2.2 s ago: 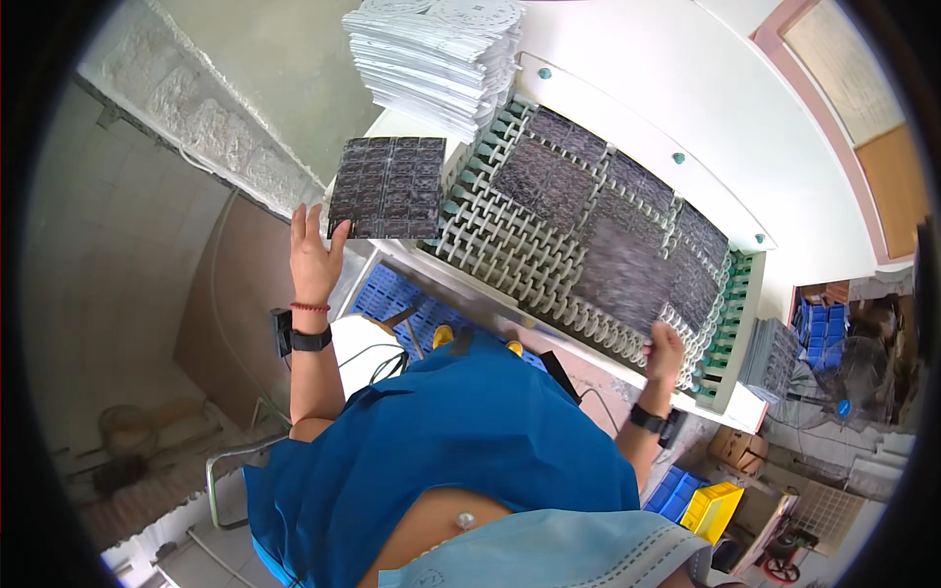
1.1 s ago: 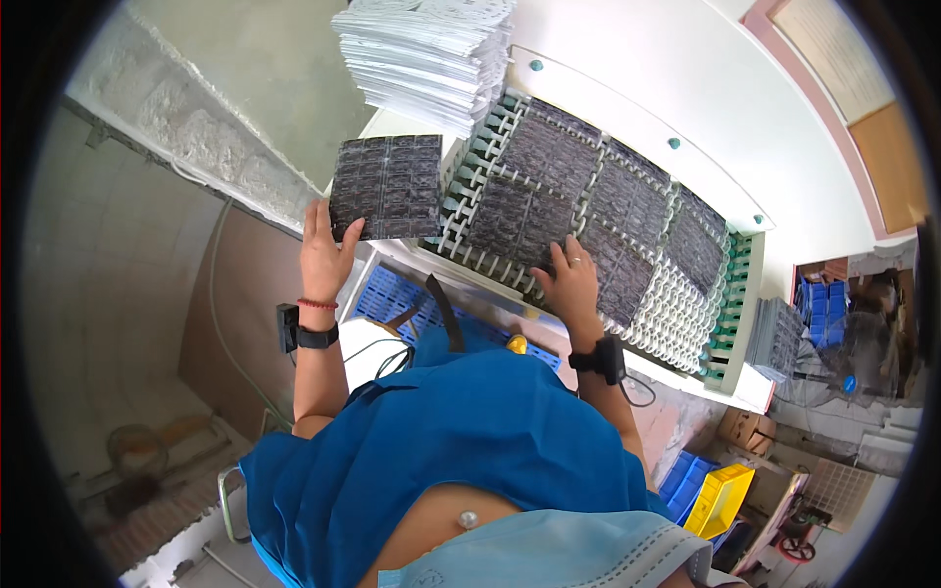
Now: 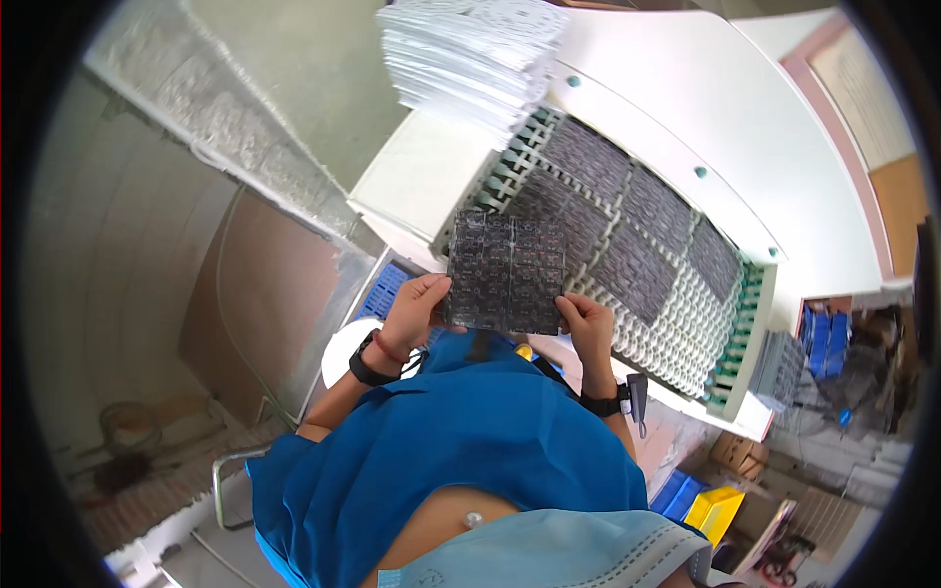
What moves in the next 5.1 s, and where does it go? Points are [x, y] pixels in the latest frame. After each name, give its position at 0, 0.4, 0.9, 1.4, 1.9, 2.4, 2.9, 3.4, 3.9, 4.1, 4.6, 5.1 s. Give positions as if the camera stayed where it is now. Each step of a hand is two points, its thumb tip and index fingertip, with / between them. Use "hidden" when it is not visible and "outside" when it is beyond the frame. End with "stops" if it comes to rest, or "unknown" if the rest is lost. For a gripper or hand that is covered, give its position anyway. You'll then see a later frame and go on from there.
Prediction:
bunch of dark circuit board panels: [507, 272] [557, 285] [566, 300] [548, 277] [579, 249] [627, 185] stops
dark circuit board panel: hidden [701, 314] [739, 262] stops
dark circuit board panel: hidden hidden hidden [615, 326] [635, 299] [672, 248] stops
dark circuit board panel: hidden hidden hidden hidden hidden [789, 362] [799, 376] [740, 349] [729, 303] stops
bunch of dark circuit board panels: hidden hidden hidden hidden hidden hidden hidden hidden hidden [785, 368] [788, 366] [713, 348]
left hand: [443, 281]/[463, 285] [502, 278]/[513, 284] [518, 295]/[526, 299] [506, 272]/[499, 257] [557, 298]/[567, 263] [599, 331]/[618, 298] [624, 351]/[644, 318] [628, 335]/[642, 300] [632, 328]/[642, 287] [625, 336]/[640, 294] [618, 339]/[630, 295] [634, 318]/[642, 312]
right hand: [562, 300]/[559, 301] [714, 356]/[710, 355] [627, 330]/[622, 330] [643, 356]/[646, 356] [617, 338]/[641, 319] [796, 407]/[798, 417] [790, 410]/[787, 414] [740, 386]/[739, 386] [778, 389]/[782, 396] [802, 395]/[802, 404] [785, 406]/[780, 404] [722, 395]/[720, 387]

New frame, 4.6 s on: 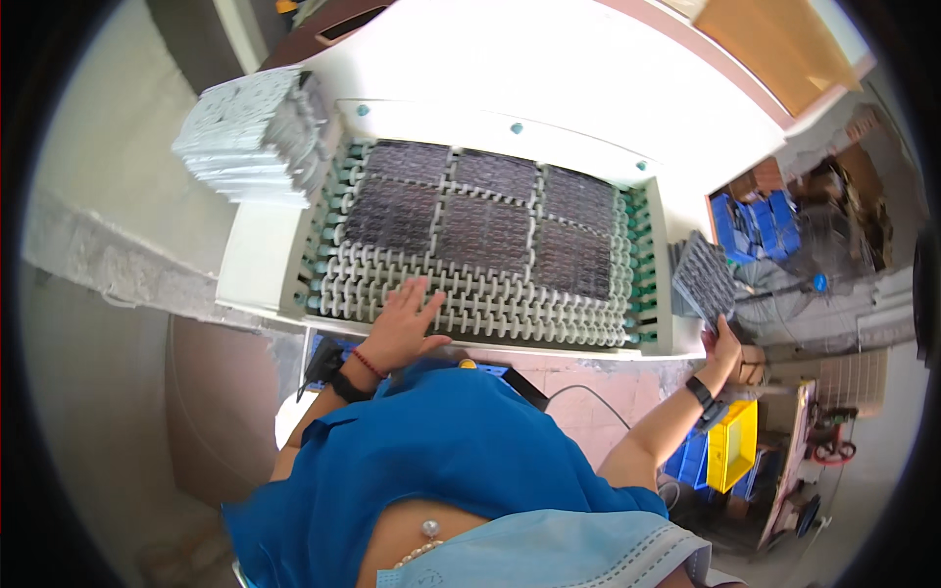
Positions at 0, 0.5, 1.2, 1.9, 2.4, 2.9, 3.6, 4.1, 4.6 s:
bunch of dark circuit board panels: [704, 279] [584, 305] [386, 322] [359, 330] [364, 318] [399, 311] [377, 325] [354, 336] [374, 333]
dark circuit board panel: hidden hidden hidden hidden [434, 275] [441, 203] stops
dark circuit board panel: hidden hidden hidden hidden hidden hidden [572, 280] [518, 218] [518, 218]
dark circuit board panel: hidden hidden hidden hidden hidden hidden hidden [384, 304] [353, 232]
left hand: [445, 344]/[440, 297] [426, 322]/[447, 310] [336, 342]/[350, 330] [312, 354]/[322, 336] [311, 323]/[337, 317] [357, 329]/[367, 316] [325, 335]/[344, 324] [307, 357]/[315, 337] [327, 349]/[335, 337]
right hand: [721, 322]/[716, 323] [616, 349]/[612, 342] [463, 330]/[465, 333] [417, 294]/[418, 301] [507, 297]/[506, 300] [462, 324]/[463, 327] [628, 309]/[626, 311] [450, 330]/[447, 332] [437, 334]/[436, 338]

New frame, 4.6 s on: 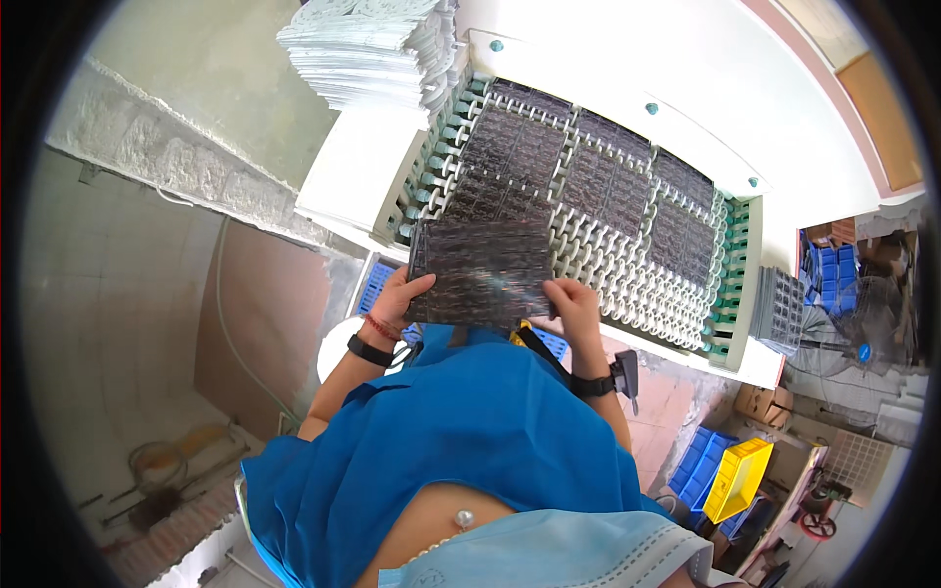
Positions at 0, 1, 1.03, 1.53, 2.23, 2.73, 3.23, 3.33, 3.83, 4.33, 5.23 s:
bunch of dark circuit board panels: [479, 272] [459, 274] [461, 272] [522, 258] [538, 260] [510, 258] [497, 256] [501, 259] [510, 254] [527, 242] [528, 256]
dark circuit board panel: hidden [584, 251] [586, 247] [611, 143] stops
dark circuit board panel: hidden hidden hidden hidden hidden [685, 256] [682, 184] stops
small dark circuit board: hidden hidden hidden hidden hidden [633, 265] [627, 247] [632, 248] [593, 258] [815, 277] [780, 235]
left hand: [428, 279]/[437, 268] [421, 280]/[432, 265] [422, 280]/[433, 265] [487, 257]/[498, 248] [500, 256]/[513, 248] [450, 243]/[479, 242] [444, 249]/[467, 246] [451, 254]/[469, 248] [475, 251]/[489, 245] [480, 244]/[490, 232] [485, 254]/[498, 244]
right hand: [551, 288]/[547, 291] [547, 265]/[560, 235] [559, 270]/[576, 242] [581, 289]/[576, 291] [591, 283]/[588, 288] [710, 287]/[711, 287] [623, 276]/[653, 249] [631, 274]/[656, 253] [616, 280]/[616, 274] [813, 302]/[810, 304] [593, 279]/[590, 282]

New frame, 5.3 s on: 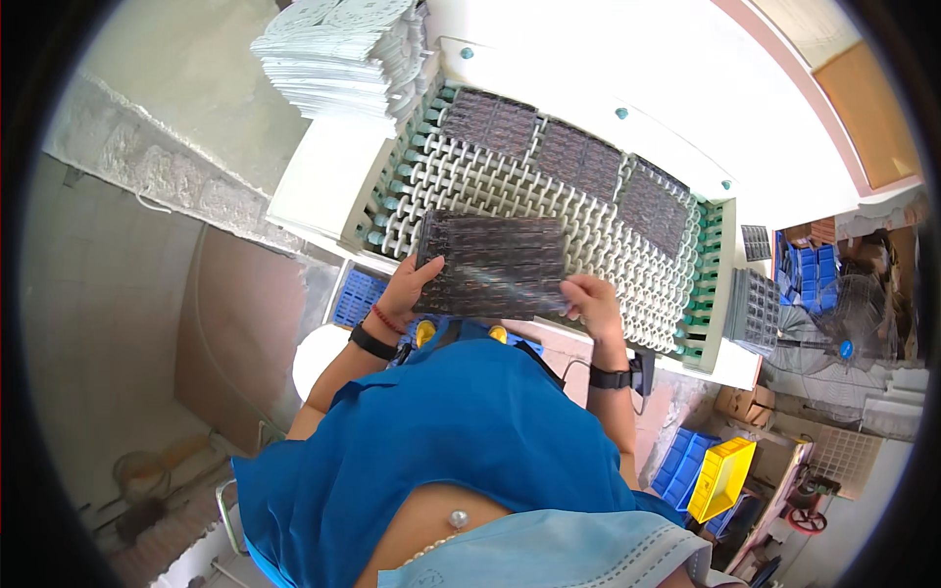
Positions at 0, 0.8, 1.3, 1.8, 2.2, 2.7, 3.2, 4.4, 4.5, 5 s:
bunch of dark circuit board panels: [487, 266] [432, 251] [442, 244] [478, 241] [453, 248] [437, 258] [432, 249] [444, 245] [460, 243] [463, 251]
dark circuit board panel: hidden [476, 170] [476, 170] [476, 170] [476, 170] [477, 149] [506, 113] stops
dark circuit board panel: hidden hidden [564, 223] [591, 152] stops
dark circuit board panel: hidden hidden hidden [506, 236] [645, 241] [660, 192] stops
dark circuit board panel: hidden hidden hidden hidden hidden hidden [519, 237] [509, 129] stops
dark circuit board panel: hidden hidden hidden hidden hidden hidden hidden [562, 236] [597, 175] [597, 175]
left hand: [436, 264]/[452, 258] [390, 255]/[404, 244] [399, 241]/[417, 238] [440, 244]/[450, 234] [414, 251]/[424, 242] [402, 264]/[413, 256] [396, 243]/[416, 245] [390, 228]/[414, 234] [410, 229]/[430, 235] [408, 232]/[434, 236]
right hand: [564, 288]/[561, 292] [510, 257]/[506, 267] [594, 253]/[602, 259] [566, 256]/[562, 257] [663, 263]/[675, 261] [489, 193]/[481, 175] [559, 258]/[560, 264] [599, 265]/[604, 268] [558, 266]/[562, 265] [679, 288]/[678, 290]

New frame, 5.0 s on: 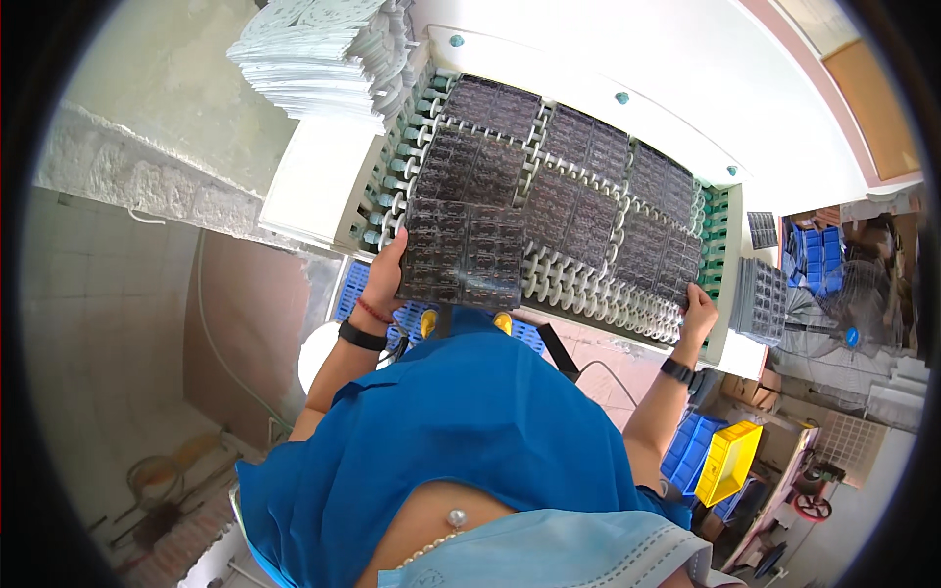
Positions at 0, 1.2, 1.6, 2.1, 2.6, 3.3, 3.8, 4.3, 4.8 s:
bunch of dark circuit board panels: [462, 254] [475, 248] [442, 179] stops
dark circuit board panel: [657, 257] [677, 213] stops
dark circuit board panel: hidden [561, 268] [590, 272] [570, 197] stops
dark circuit board panel: hidden [656, 319] [695, 324] [652, 250] stops
bunch of dark circuit board panels: hidden hidden hidden [769, 302] [772, 312] [556, 273] [458, 276] [419, 282] [424, 277]
dark circuit board panel: hidden hidden hidden hidden hidden hidden [575, 263] [454, 268] [457, 219]
left hand: [404, 237]/[431, 239] [470, 269]/[466, 227] [561, 328]/[587, 299] [570, 318]/[595, 283] [567, 322]/[587, 278] [513, 265]/[537, 265] [402, 274]/[425, 268] [360, 285]/[380, 275] [387, 283]/[397, 269]
right hand: [687, 284]/[686, 285] [676, 341]/[680, 341] [636, 321]/[656, 306] [786, 336]/[796, 340] [775, 353]/[769, 357] [592, 315]/[584, 314] [610, 312]/[604, 317] [494, 291]/[491, 297] [556, 313]/[553, 317]

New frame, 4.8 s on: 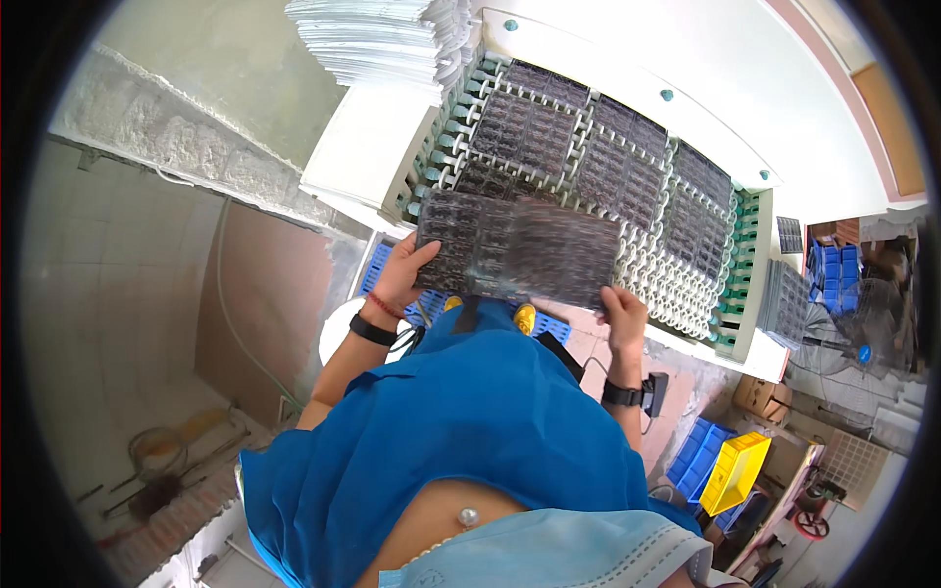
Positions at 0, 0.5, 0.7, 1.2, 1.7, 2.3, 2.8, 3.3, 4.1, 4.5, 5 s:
bunch of dark circuit board panels: [473, 245] [474, 237] [475, 239] [474, 250] [515, 252] [538, 261] [540, 263] [516, 239] [527, 225] [527, 225] hidden
dark circuit board panel: [504, 196] [504, 196] [504, 196] [502, 185] [525, 173] stops
dark circuit board panel: [559, 256] [620, 241] stops
dark circuit board panel: hidden hidden hidden hidden hidden hidden hidden [640, 284] [682, 289] stops
dark circuit board panel: hidden hidden hidden hidden hidden hidden hidden hidden [804, 316] [793, 349] [793, 349]
left hand: [438, 247]/[449, 234] [419, 227]/[442, 225] [411, 225]/[441, 225] [418, 246]/[438, 240] [465, 243]/[481, 242] [493, 257]/[505, 250] [489, 248]/[501, 247] [500, 246]/[491, 208] [563, 256]/[568, 214] [431, 222]/[489, 196] [392, 263]/[470, 229]
right hand: [602, 290]/[597, 294] [697, 326]/[698, 327] [689, 303]/[699, 301] [539, 238]/[539, 215] [572, 283]/[569, 281] [589, 294]/[586, 290] [591, 298]/[590, 293] [672, 319]/[672, 318] [799, 366]/[800, 368] [734, 304]/[756, 275] [431, 281]/[423, 232]

